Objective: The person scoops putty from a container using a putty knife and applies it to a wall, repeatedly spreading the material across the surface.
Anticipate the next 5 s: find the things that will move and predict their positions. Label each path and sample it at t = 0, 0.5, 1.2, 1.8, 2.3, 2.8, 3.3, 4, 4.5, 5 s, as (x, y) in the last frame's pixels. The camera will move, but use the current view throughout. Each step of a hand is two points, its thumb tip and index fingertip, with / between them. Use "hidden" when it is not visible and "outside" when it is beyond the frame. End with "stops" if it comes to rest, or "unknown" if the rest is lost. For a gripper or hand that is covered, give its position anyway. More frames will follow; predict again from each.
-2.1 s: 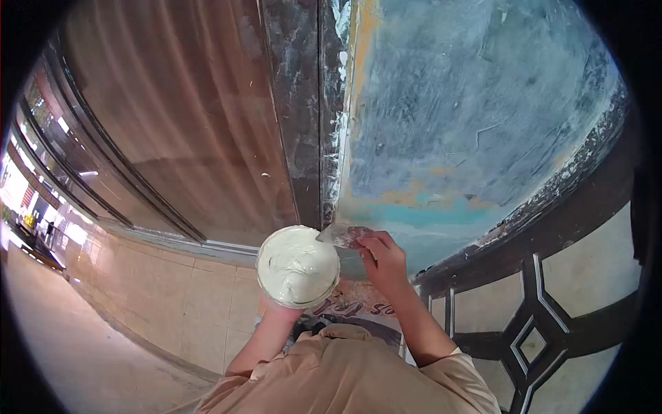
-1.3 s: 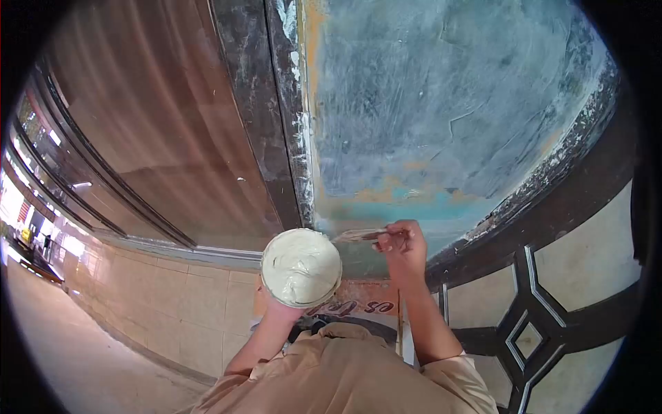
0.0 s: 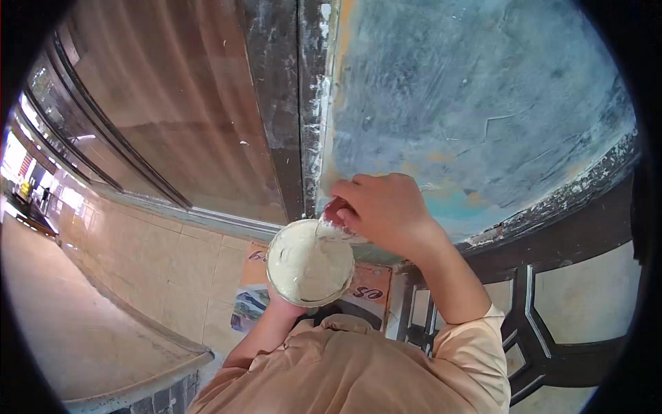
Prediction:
round tub of white putty: (309, 263) (274, 252) (238, 243) hidden hidden (236, 245) (236, 242) (239, 241) hidden hidden
red-handled putty knife: (336, 223) (361, 215) (339, 195) (342, 178) (327, 189) (327, 197) (332, 196) (348, 181) (343, 171) (342, 178)
left hand: (269, 253)/(301, 230) (232, 240)/(276, 226) (204, 232)/(239, 220) unknown
right hand: (339, 215)/(349, 209) (371, 216)/(380, 215) (348, 200)/(356, 197) (353, 185)/(360, 181) (342, 193)/(347, 189) (340, 197)/(344, 195) (342, 200)/(347, 198) (355, 187)/(361, 186) (353, 177)/(360, 175) (348, 182)/(356, 180)

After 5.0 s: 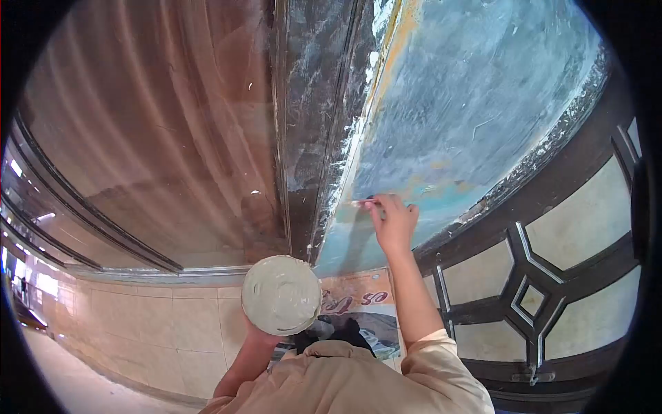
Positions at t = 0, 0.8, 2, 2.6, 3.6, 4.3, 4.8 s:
round tub of white putty: hidden (281, 298) hidden (329, 286) (399, 287) (372, 279) (334, 285)
red-handled putty knife: (364, 203) (351, 225) (361, 217) (360, 285) (399, 280) (408, 230) (376, 233)
right hand: (371, 205)/(377, 201) (362, 225)/(365, 222) (367, 218)/(371, 216) (366, 276)/(361, 264) (396, 269)/(397, 252) (418, 227)/(421, 216) (381, 231)/(386, 227)

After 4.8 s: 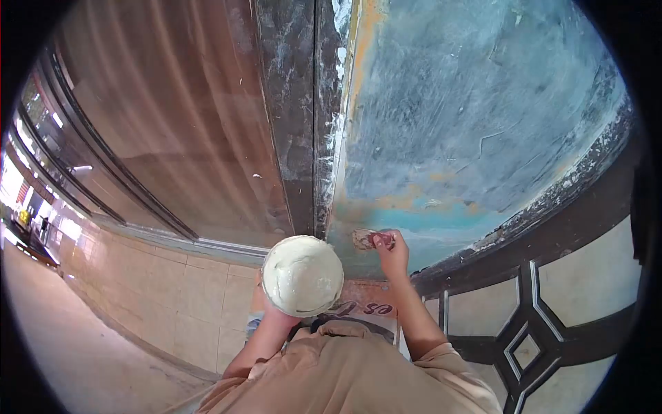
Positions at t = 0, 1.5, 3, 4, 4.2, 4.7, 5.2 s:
round tub of white putty: (302, 275) (258, 267) (263, 274) (319, 276) (327, 277) (337, 288) (319, 282)
red-handled putty knife: (370, 239) (359, 198) (317, 247) (351, 234) (364, 228) (351, 226) (328, 293)
left hand: (268, 265)/(299, 248) (225, 254)/(258, 244) (235, 255)/(270, 250) (295, 260)/(323, 246) (298, 261)/(331, 244) (317, 265)/(346, 245) (298, 265)/(326, 251)
right hand: (375, 238)/(383, 236) (365, 204)/(374, 200) (322, 257)/(332, 245) (359, 275)/(347, 273) (374, 274)/(366, 274) (362, 266)/(355, 270) (333, 292)/(333, 281)

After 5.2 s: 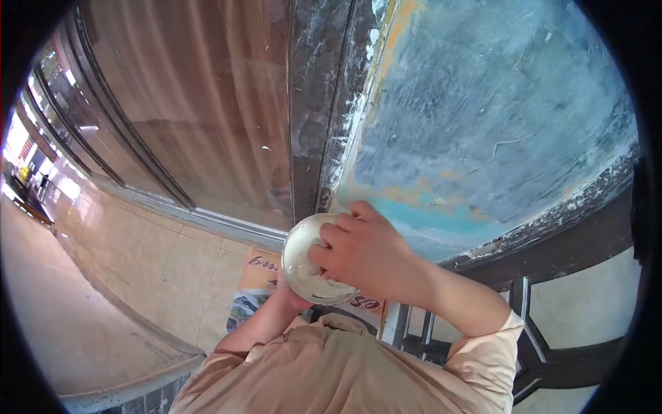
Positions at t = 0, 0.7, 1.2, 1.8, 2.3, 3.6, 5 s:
round tub of white putty: (316, 263) (308, 265) (308, 261) (302, 249) (307, 251) (320, 260) (269, 253)
red-handled putty knife: (326, 273) (302, 240) (286, 219) (318, 211) (305, 204) (370, 237) (366, 193)
left hand: (296, 243)/(327, 232) (275, 233)/(313, 218) (270, 230)/(311, 216) (265, 233)/(306, 219) (266, 230)/(308, 215) (289, 242)/(323, 234) (232, 234)/(269, 227)
right hand: (331, 274)/(332, 262) (298, 229)/(309, 210) (293, 219)/(302, 204) (316, 203)/(326, 189) (309, 196)/(318, 186) (377, 240)/(385, 235) (381, 201)/(385, 197)

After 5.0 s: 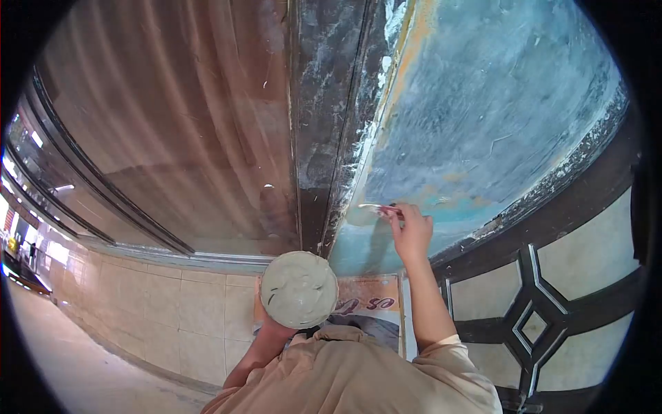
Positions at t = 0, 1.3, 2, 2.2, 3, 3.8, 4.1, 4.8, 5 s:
round tub of white putty: (299, 290) (288, 283) (295, 284) (290, 285) (285, 290) (295, 293) (301, 301) (252, 303) (238, 300)
red-handled putty knife: (378, 209) (354, 234) (361, 244) (363, 252) (351, 220) (351, 250) (359, 252) (345, 236) (343, 240)
left hand: (256, 280)/(292, 264) (255, 271)/(283, 260) (265, 271)/(294, 261) (258, 276)/(284, 264) (248, 281)/(279, 267) (265, 290)/(289, 276) (268, 296)/(294, 279) (226, 292)/(250, 278) (214, 286)/(238, 271)
right hand: (393, 214)/(397, 209) (367, 255)/(370, 246) (371, 255)/(377, 250) (372, 250)/(377, 249) (364, 224)/(358, 224) (362, 251)/(355, 255) (372, 250)/(368, 254) (355, 238)/(346, 242) (354, 243)/(345, 246)

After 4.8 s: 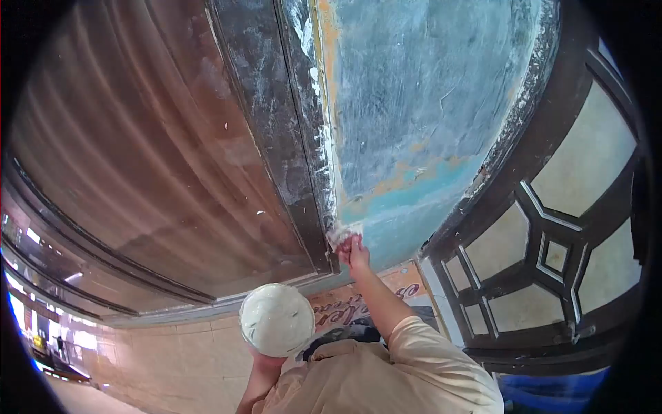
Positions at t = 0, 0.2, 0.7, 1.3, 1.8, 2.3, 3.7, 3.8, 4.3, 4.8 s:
round tub of white putty: (277, 320) (264, 321) (264, 315) (273, 317) (276, 315) hidden hidden hidden hidden (290, 303)
red-handled putty knife: (345, 237) (344, 241) (345, 246) (348, 250) (346, 239) (348, 241) (343, 225) (342, 221) (351, 235) (357, 230)
left hand: (250, 317)/(269, 298) (238, 314)/(256, 296) (230, 315)/(258, 294) (247, 315)/(267, 296) (255, 310)/(271, 291) unknown
right hand: (355, 236)/(348, 242) (355, 240)/(348, 246) (357, 241)/(350, 246) (359, 244)/(354, 250) (355, 235)/(350, 240) (356, 238)/(350, 244) (357, 224)/(350, 229) (356, 219)/(349, 224) (362, 233)/(357, 241) (364, 231)/(371, 226)

